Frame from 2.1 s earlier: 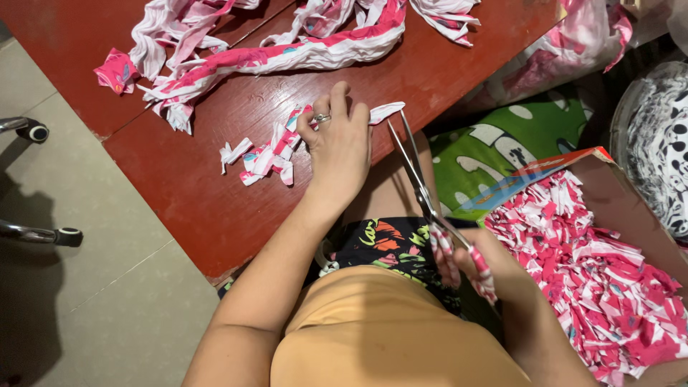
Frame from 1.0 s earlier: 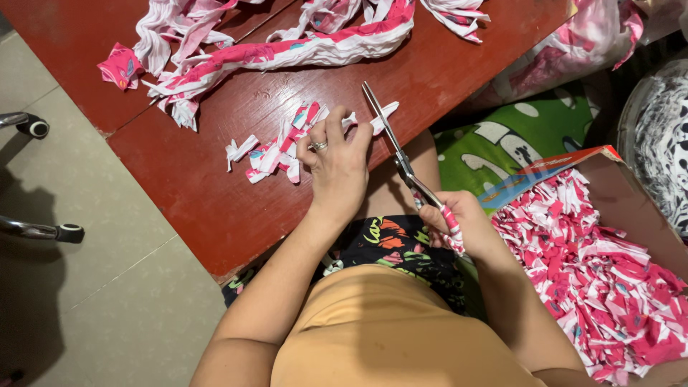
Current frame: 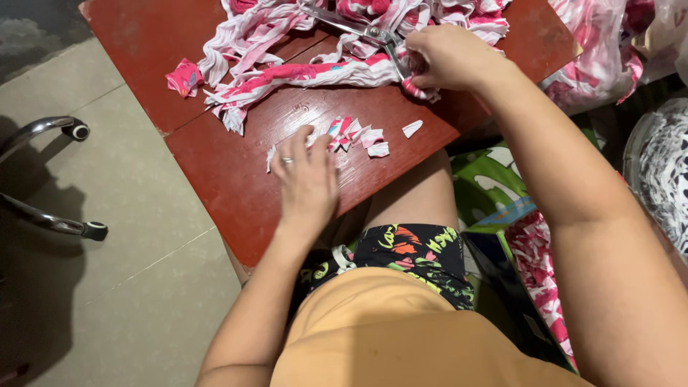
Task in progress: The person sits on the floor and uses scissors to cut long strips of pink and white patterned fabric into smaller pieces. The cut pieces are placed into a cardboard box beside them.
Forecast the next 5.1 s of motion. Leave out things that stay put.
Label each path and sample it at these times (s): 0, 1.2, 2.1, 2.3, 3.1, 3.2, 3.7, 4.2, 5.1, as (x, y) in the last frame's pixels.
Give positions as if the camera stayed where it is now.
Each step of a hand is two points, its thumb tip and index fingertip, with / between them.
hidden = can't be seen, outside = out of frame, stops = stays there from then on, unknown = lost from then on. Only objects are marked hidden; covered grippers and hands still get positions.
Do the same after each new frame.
bunch of small pink and white fabric scraps: (344, 135) (288, 136) (498, 199) (578, 239) (560, 239) hidden hidden hidden hidden
left hand: (333, 157)/(329, 139) (235, 158)/(225, 130) (462, 156)/(457, 147) (547, 205)/(542, 197) (557, 252)/(565, 239) (549, 254)/(554, 245) (518, 243)/(535, 239) (498, 200)/(500, 185) (350, 180)/(345, 156)
right hand: (415, 81)/(423, 57) (283, 167)/(284, 150) (507, 174)/(500, 182) (588, 222)/(581, 228) (545, 248)/(555, 233) (559, 250)/(561, 238) (559, 278)/(546, 270) (500, 190)/(502, 187) (417, 75)/(413, 48)

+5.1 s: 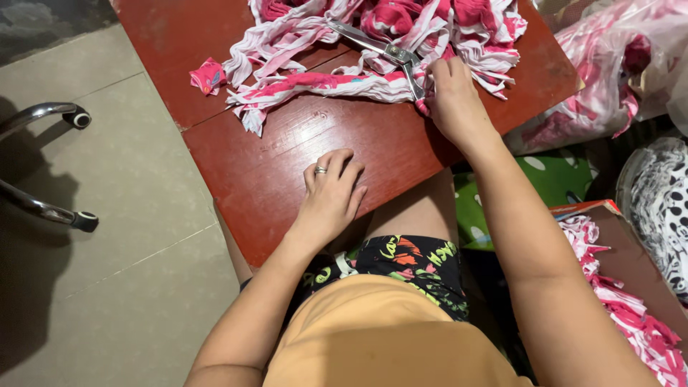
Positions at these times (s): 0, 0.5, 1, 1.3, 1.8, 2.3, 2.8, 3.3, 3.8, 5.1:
metal scissors with fabric-wrapped handles: (400, 56) (376, 116) (310, 187) (311, 193) stops
long pink and white fabric strip: hidden hidden hidden hidden (342, 98) (345, 97) (345, 96) (345, 94) (346, 95) (412, 132)
left hand: (363, 192)/(360, 168) (299, 168)/(287, 159) (273, 169)/(261, 158) (253, 134)/(236, 122) (253, 127)/(249, 120) (254, 117)/(250, 120) (257, 127)/(250, 119) (253, 117)/(252, 117) (263, 122)/(255, 116) (403, 124)/(410, 124)
right hand: (432, 98)/(431, 73) (420, 150)/(417, 122) (369, 202)/(351, 184) (303, 132)/(303, 126) (277, 119)/(272, 111) (276, 119)/(275, 110) (277, 112)/(279, 103) (268, 126)/(273, 111) (272, 113)/(274, 109) (442, 132)/(435, 112)

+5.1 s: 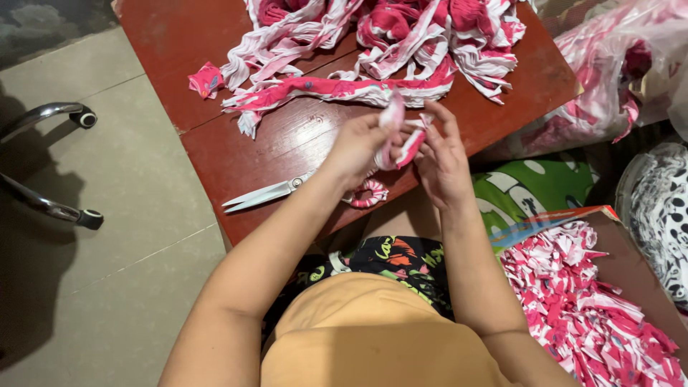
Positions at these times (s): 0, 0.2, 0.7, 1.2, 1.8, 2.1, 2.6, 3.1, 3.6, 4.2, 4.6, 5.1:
long pink and white fabric strip: (402, 131) (427, 155) (479, 125) (443, 90) (402, 80) (381, 71) (334, 123) (331, 113) (341, 143) (385, 118) (419, 103) (345, 132)
left hand: (393, 123)/(402, 124) (425, 168)/(423, 175) (456, 97)/(472, 113) (447, 93)/(451, 110) (379, 99)/(387, 108) (338, 94)/(355, 73) (253, 110)/(267, 126) (276, 116)/(278, 135) (335, 137)/(343, 136) (336, 145)/(361, 154) (333, 144)/(339, 152) (317, 141)/(333, 111)
right hand: (430, 131)/(424, 112) (424, 126)/(417, 110) (483, 142)/(466, 143) (468, 107)/(448, 108) (434, 70)/(423, 51) (433, 75)/(428, 48) (432, 67)/(430, 44) (373, 113)/(365, 106) (347, 155)/(329, 125) (440, 84)/(422, 74) (503, 57)/(501, 45) (362, 141)/(359, 133)

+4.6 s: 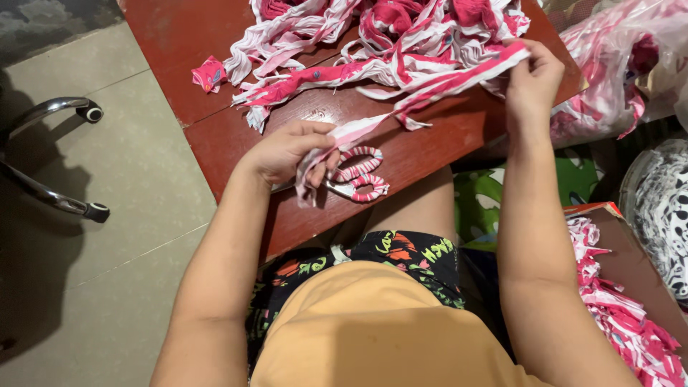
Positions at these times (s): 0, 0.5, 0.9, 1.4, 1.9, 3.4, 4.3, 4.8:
metal scissors with fabric-wrapped handles: (337, 185) (337, 185) (337, 185) (286, 168) (320, 180) (330, 188) (316, 185) (313, 182)
long pink and white fabric strip: (419, 99) (344, 128) (353, 132) (362, 112) (362, 112) (353, 115) (368, 118) (367, 120)
left hand: (331, 140)/(338, 148) (316, 137)/(332, 106) (265, 159)/(298, 143) (301, 184)/(298, 160) (323, 185)/(331, 165) (281, 149)/(273, 147) (297, 155)/(291, 154) (295, 157)/(292, 155)
right hand: (506, 52)/(504, 41) (361, 137)/(358, 129) (378, 125)/(373, 118) (354, 189)/(337, 168) (381, 212)/(379, 197) (372, 231)/(371, 243) (354, 225)/(357, 249) (351, 222)/(357, 245)

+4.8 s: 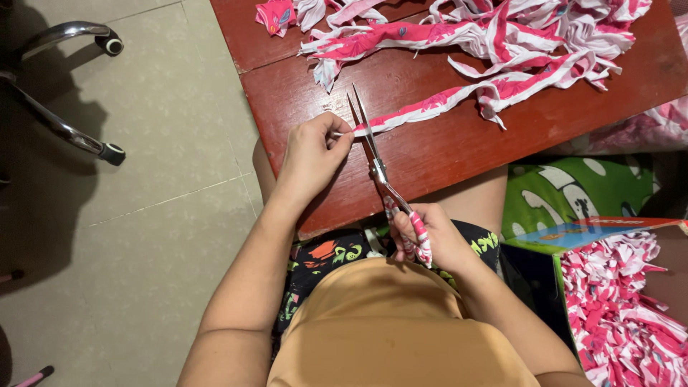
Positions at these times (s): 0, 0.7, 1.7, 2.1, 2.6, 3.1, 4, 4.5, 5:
metal scissors with fabric-wrapped handles: (378, 170) (375, 170) (411, 204) (399, 170) (398, 159) (431, 161) (610, 256) (458, 192) (433, 187)
long pink and white fabric strip: (435, 103) (436, 103) (440, 96) (443, 97) (442, 96) (455, 92) (455, 92) (452, 91) (451, 101)
small pink and white fabric snippets: hidden hidden (362, 127) (368, 129) (368, 131) (392, 127) hidden hidden hidden
left hand: (349, 135)/(345, 132) (345, 134)/(340, 131) (351, 128)/(348, 125) (358, 134)/(353, 130) (357, 133)/(352, 129) (377, 137)/(374, 133) (573, 222)/(584, 219) (397, 109)/(381, 99) (352, 120)/(343, 114)
right hand: (398, 212)/(399, 236) (393, 215)/(398, 233) (430, 251)/(424, 267) (418, 214)/(411, 236) (415, 202)/(416, 223) (446, 214)/(440, 232) (590, 296)/(565, 306) (463, 245)/(450, 244) (445, 239)/(439, 247)

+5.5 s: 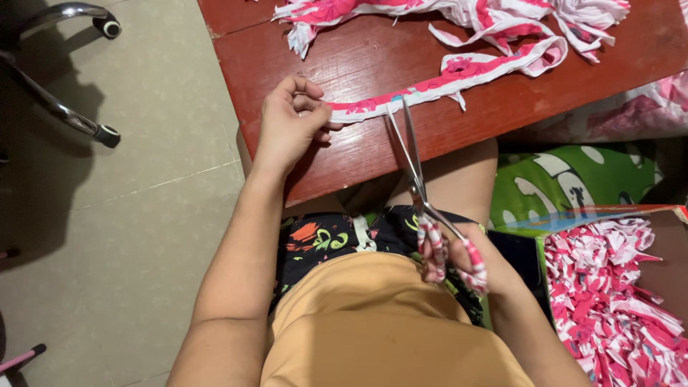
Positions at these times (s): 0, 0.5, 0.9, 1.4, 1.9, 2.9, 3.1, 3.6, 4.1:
metal scissors with fabric-wrapped handles: (418, 193) (394, 206) (383, 191) (384, 183) (386, 173) (390, 170) (390, 170) (390, 169) (386, 159)
right hand: (443, 241)/(429, 253) (434, 262)/(415, 269) (411, 239)/(397, 258) (409, 231)/(393, 250) (408, 224)/(393, 242) (410, 221)/(397, 237) (409, 219)/(399, 239) (411, 220)/(400, 239) (410, 210)/(397, 226)

